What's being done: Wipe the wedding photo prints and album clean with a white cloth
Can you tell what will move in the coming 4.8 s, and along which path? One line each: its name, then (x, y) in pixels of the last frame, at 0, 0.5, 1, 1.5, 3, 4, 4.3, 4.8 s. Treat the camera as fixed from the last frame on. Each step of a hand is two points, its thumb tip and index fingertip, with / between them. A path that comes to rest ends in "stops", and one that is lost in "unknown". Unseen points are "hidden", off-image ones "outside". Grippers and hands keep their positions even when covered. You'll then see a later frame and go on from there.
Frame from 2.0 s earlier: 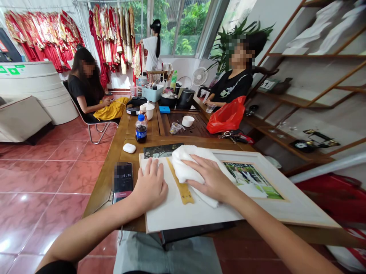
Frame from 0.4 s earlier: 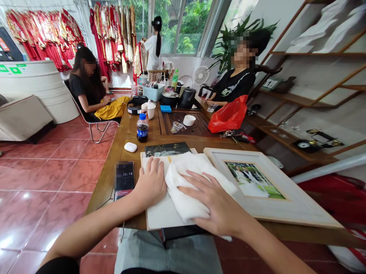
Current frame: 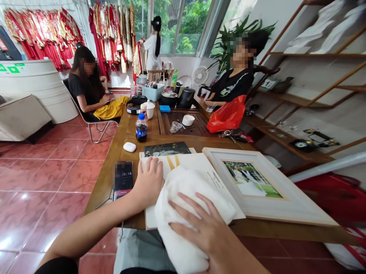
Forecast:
white cloth: (192, 213) (216, 221) (218, 191) (202, 168) (194, 175) (194, 169) (194, 172) (205, 204)
right hand: (191, 273)/(167, 229) outside/(191, 235) (205, 203)/(196, 180) (190, 176)/(185, 160) (187, 199)/(175, 176) (181, 182)/(173, 163) (182, 191)/(172, 170) (207, 242)/(183, 211)

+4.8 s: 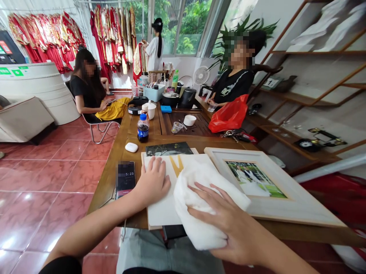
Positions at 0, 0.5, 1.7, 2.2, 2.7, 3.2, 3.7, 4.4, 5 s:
white cloth: (207, 204) (205, 174) (208, 167) (227, 199) (191, 214) (226, 215) (202, 214) (239, 216) (205, 166)
right hand: (209, 242)/(185, 211) (191, 187)/(184, 166) (195, 173)/(192, 157) (220, 214)/(210, 191) (185, 262)/(166, 221) (210, 251)/(198, 214) (187, 256)/(173, 216) (217, 243)/(211, 211) (193, 173)/(191, 158)

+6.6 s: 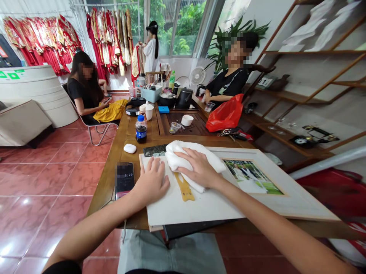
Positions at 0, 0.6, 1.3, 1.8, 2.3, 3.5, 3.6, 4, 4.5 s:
white cloth: (193, 162) (206, 194) (195, 168) (197, 177) (202, 187) (214, 181) (207, 171) (208, 170) (222, 188)
right hand: (177, 166)/(173, 154) (192, 215)/(182, 189) (178, 179)/(172, 161) (184, 199)/(174, 178) (192, 209)/(179, 185) (198, 193)/(193, 173) (194, 180)/(190, 163) (196, 179)/(191, 163) (209, 202)/(201, 180)

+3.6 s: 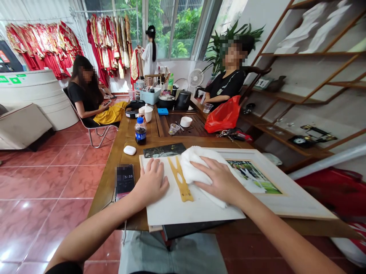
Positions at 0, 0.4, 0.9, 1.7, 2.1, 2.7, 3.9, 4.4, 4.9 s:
white cloth: (206, 172) (206, 170) (220, 188) (222, 198) (217, 201) (182, 217) (192, 208) (230, 200) (198, 185)
right hand: (193, 180)/(189, 164) (194, 180)/(190, 163) (208, 202)/(199, 181) (211, 215)/(201, 190) (200, 224)/(189, 197) (171, 269)/(155, 225) (174, 247)/(162, 208) (210, 207)/(205, 187) (176, 198)/(171, 177)

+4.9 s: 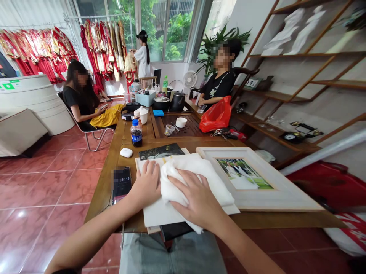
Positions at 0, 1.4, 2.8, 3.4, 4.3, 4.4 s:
white cloth: (193, 185) (188, 167) (198, 164) (210, 185) (195, 181) (199, 188)
right hand: (173, 199)/(167, 178) (171, 175)/(168, 158) (185, 172)/(184, 157) (195, 197)/(189, 176) (183, 200)/(174, 179) (187, 211)/(176, 187)

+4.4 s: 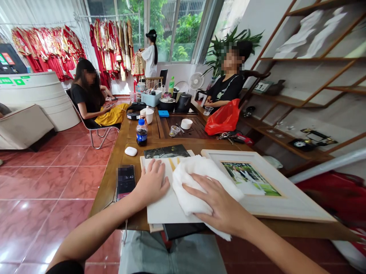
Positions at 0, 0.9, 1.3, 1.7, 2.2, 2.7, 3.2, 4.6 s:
white cloth: (204, 190) (191, 168) (196, 178) (206, 202) (225, 207) (211, 182) (201, 163) (206, 173)
right hand: (191, 211)/(181, 187) (176, 178)/(169, 163) (183, 196)/(173, 177) (195, 234)/(180, 204) (212, 231)/(201, 204) (197, 192)/(191, 173) (186, 169)/(183, 156) (195, 182)/(191, 166)

